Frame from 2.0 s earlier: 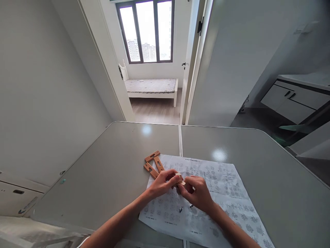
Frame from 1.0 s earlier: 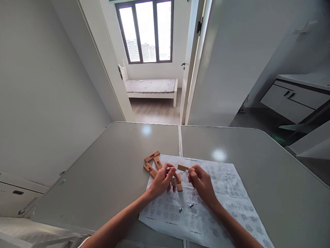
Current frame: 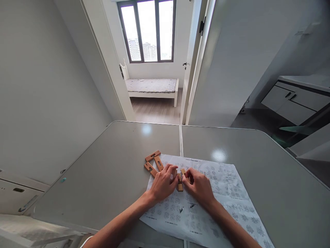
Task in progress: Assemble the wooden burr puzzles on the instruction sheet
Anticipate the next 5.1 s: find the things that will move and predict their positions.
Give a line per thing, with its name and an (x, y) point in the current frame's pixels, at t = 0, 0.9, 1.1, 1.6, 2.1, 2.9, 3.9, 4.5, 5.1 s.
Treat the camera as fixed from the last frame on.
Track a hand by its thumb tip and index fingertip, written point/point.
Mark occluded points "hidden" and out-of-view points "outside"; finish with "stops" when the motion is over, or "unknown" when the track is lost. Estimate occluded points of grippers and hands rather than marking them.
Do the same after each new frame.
small pale notched wooden block: (173, 176) (170, 172) (168, 168) (167, 170) stops
small pale notched wooden block: (180, 183) (173, 172) (171, 169) stops
small pale notched wooden block: (184, 175) (176, 171) (175, 168) stops
left hand: (177, 176)/(179, 170) (178, 179)/(176, 169) (177, 176)/(175, 175) (178, 192)/(174, 201) (179, 190)/(175, 199) (179, 190)/(175, 198) (179, 190)/(174, 198) (177, 193)/(172, 200) (177, 191)/(171, 199)
right hand: (184, 176)/(188, 180) (183, 174)/(180, 175) (183, 176)/(180, 175) (180, 181)/(183, 189) (180, 180)/(183, 189) (181, 180)/(184, 189) (180, 180)/(184, 189) (180, 181)/(182, 189) (179, 182)/(181, 189)

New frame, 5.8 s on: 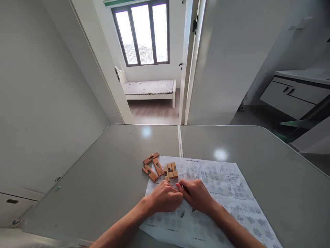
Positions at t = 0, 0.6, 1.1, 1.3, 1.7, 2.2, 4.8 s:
reddish wooden slat with side notch: (150, 173) (150, 173) (150, 173) (149, 175) (148, 179) (147, 184) (170, 200)
reddish wooden slat with oval slot: (158, 167) (158, 167) (158, 167) (158, 167) (156, 165) (153, 187) (176, 194)
reddish wooden slat with C-shaped cutout: (151, 158) (151, 158) (151, 158) (151, 158) (153, 156) (149, 170) (169, 193)
left hand: (177, 195)/(171, 204) (177, 200)/(169, 206) (177, 187)/(169, 198) (164, 167)/(164, 170) (158, 164)/(155, 155) (152, 183)/(149, 167) (161, 210)/(163, 217)
right hand: (179, 185)/(182, 193) (179, 185)/(182, 193) (179, 185)/(181, 193) (178, 185)/(181, 193) (179, 184)/(181, 192) (179, 183)/(181, 191) (177, 203)/(174, 211)

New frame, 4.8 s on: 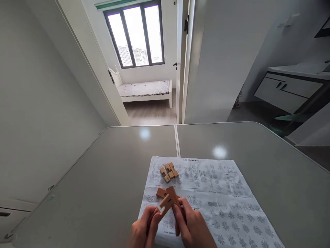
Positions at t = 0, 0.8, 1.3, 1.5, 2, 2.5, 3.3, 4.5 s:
reddish wooden slat with side notch: (167, 204) (181, 206) (178, 206) (179, 206) (182, 210) (183, 208) (182, 210) (185, 208)
reddish wooden slat with oval slot: (174, 197) (188, 203) (184, 203) (184, 203) (187, 203) (193, 200) (189, 201) (185, 202)
left hand: (158, 215)/(160, 222) (174, 209)/(175, 218) (173, 209)/(175, 219) (173, 209)/(175, 219) (180, 210)/(183, 219) (182, 211)/(186, 215) (178, 209)/(184, 218) (179, 210)/(185, 215)
right hand: (175, 206)/(173, 214) (189, 212)/(185, 196) (189, 213)/(183, 193) (188, 215)/(182, 193) (191, 214)/(188, 192) (197, 211)/(192, 189) (195, 212)/(189, 191) (193, 216)/(184, 194)

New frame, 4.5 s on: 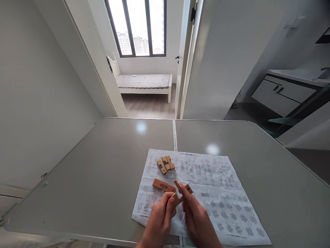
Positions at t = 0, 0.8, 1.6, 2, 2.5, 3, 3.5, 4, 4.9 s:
reddish wooden slat with side notch: (180, 197) (180, 194) (179, 193) (179, 194) (179, 193) (161, 186) (155, 184) (158, 184) (168, 188)
reddish wooden slat with oval slot: (181, 192) (177, 193) (177, 195) (177, 195) (176, 195) (161, 188) (155, 186) (157, 186) (167, 191)
reddish wooden slat with C-shaped cutout: (164, 186) (164, 186) (164, 186) (164, 186) (164, 186) (164, 186) (164, 186) (164, 186) (177, 197)
left hand: (175, 199)/(179, 203) (177, 198)/(180, 207) (174, 198)/(179, 203) (177, 201)/(181, 202) (176, 201)/(180, 201) (159, 194)/(163, 194) (154, 193)/(157, 196) (155, 193)/(157, 194) (164, 195)/(167, 202)
right hand: (187, 205)/(180, 184) (182, 205)/(178, 185) (183, 207)/(176, 191) (184, 207)/(176, 193) (183, 207)/(175, 192) (184, 206)/(180, 188) (175, 211)/(163, 199) (175, 211)/(163, 196) (179, 200)/(179, 196)

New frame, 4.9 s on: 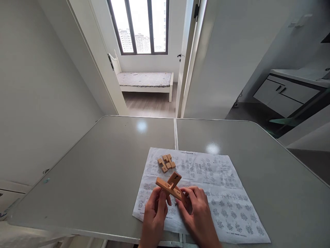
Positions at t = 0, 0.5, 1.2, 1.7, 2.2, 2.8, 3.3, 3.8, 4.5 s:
reddish wooden slat with side notch: (170, 186) (172, 187) (181, 198) (180, 196) (181, 195) (184, 195) (183, 197) (172, 205) (173, 207)
reddish wooden slat with oval slot: (169, 189) (171, 191) (177, 199) (176, 197) (177, 196) (176, 198) (179, 199) (169, 198) (168, 200)
reddish wooden slat with C-shaped cutout: (179, 194) (188, 184) (193, 188) (189, 189) (186, 190) (182, 192) (180, 195) (166, 208) (166, 210)
left hand: (165, 192)/(168, 199) (168, 194)/(171, 201) (180, 200)/(183, 198) (178, 198)/(180, 198) (176, 198)/(178, 199) (176, 199)/(177, 202) (169, 197)/(175, 197) (157, 190)/(169, 187) unknown
right hand: (180, 197)/(179, 194) (194, 192)/(189, 192) (198, 203)/(193, 199) (197, 205)/(192, 192) (196, 204)/(189, 199) (190, 210)/(184, 215) (183, 217)/(180, 224) (173, 228)/(174, 242) (172, 231)/(175, 245)

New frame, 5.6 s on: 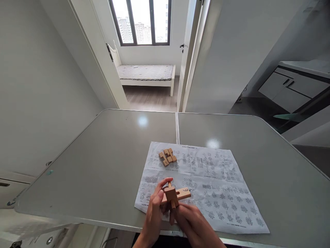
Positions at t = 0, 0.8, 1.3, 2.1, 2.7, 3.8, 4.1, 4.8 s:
reddish wooden slat with side notch: (176, 196) (176, 195) (176, 192) (184, 182) (219, 168) (227, 156) stops
reddish wooden slat with oval slot: (172, 195) (171, 201) (174, 199) (184, 182) (219, 166) (228, 153) stops
reddish wooden slat with C-shaped cutout: (171, 199) (171, 192) (173, 189) (183, 181) (218, 170) (227, 161) stops
left hand: (162, 188)/(171, 180) (166, 186)/(174, 184) (166, 186)/(176, 184) (171, 188)/(171, 177) (171, 188)/(171, 179) (173, 189)/(175, 185) (174, 190)/(176, 186) (177, 191)/(179, 189)
right hand: (176, 215)/(175, 229) (176, 212)/(173, 225) (180, 208)/(173, 216) (188, 196)/(180, 194) (220, 176)/(214, 173) (232, 157)/(228, 157) (234, 159)/(232, 157) (204, 187)/(200, 187)

